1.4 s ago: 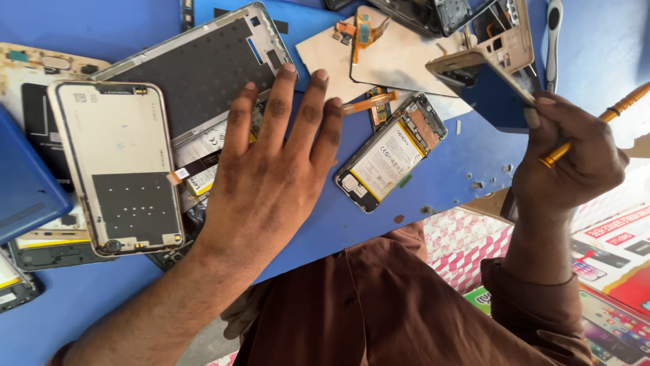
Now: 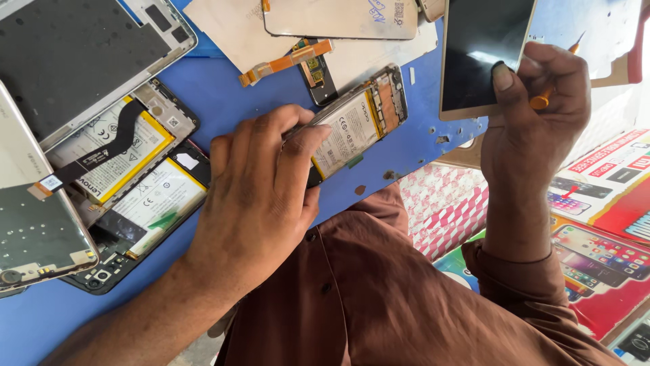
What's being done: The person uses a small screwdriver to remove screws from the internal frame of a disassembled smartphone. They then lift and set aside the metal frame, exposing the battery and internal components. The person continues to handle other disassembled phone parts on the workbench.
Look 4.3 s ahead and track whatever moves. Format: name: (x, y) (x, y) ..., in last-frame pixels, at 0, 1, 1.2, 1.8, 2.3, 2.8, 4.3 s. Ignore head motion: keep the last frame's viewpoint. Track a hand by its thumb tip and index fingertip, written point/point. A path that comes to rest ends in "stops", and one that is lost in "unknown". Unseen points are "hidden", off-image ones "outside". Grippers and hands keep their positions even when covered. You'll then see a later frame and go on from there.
gold screwdriver: (554, 83) (508, 189) (557, 168) (494, 174) (517, 139) outside outside
gold phone screen with grey metal back: (485, 51) (395, 143) (441, 121) (382, 129) (379, 148) (379, 136) (379, 136)
opened Oppo phone with battery: (345, 130) (355, 108) (350, 129) (354, 163) stops
large silver cover with dark grey lining: (76, 56) (76, 56) (76, 56) (76, 56) (76, 56) (76, 56) (129, 46)
left hand: (308, 185)/(320, 124) (327, 197)/(327, 117) (326, 197)/(327, 118) (323, 199)/(304, 150) (332, 212)/(307, 154) (323, 172)/(292, 131) (139, 116)/(2, 60)
right hand: (500, 77)/(531, 61) (428, 159)/(438, 172) (500, 130)/(503, 132) (414, 137)/(424, 158) (401, 164)/(422, 144) outside (436, 13)/(440, 23)

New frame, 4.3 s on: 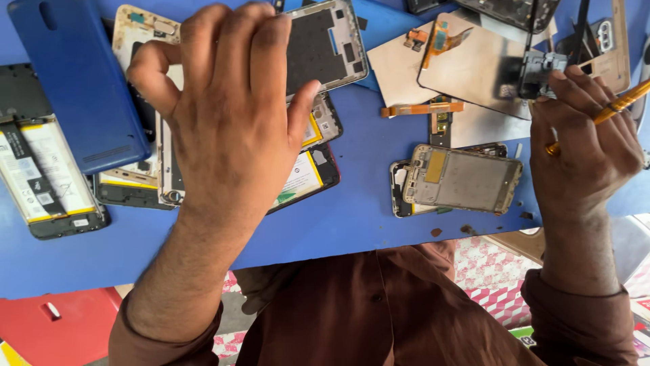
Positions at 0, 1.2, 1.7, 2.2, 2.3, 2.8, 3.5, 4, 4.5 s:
gold screwdriver: (612, 109) (296, 114) (406, 156) (551, 231) (558, 223) (552, 205) (564, 178) (560, 151) (603, 144)
gold phone screen with grey metal back: (463, 180) (463, 180) (463, 180) (463, 180) (463, 180) (463, 180) (463, 180) (463, 180) (410, 136)
Lenovo phone chassis with battery and black ribbon: (320, 122) (248, 149) (315, 151) (454, 182) (461, 178) (461, 174) (452, 170) (453, 168) (484, 158)
large silver cover with dark grey lining: (310, 51) hidden hidden (293, 63) (275, 64) (253, 68) (270, 65) stops
black plastic phone inner frame: (543, 63) (520, 69) (520, 69) (520, 69) hidden hidden hidden hidden hidden
right hand: (543, 104)/(546, 112) (280, 167)/(258, 138) (345, 147)/(343, 145) (499, 193)/(499, 198) (503, 189)/(505, 192) (501, 181)/(497, 180) (446, 213)/(513, 159) (442, 194)/(504, 138) (461, 192)/(545, 135)

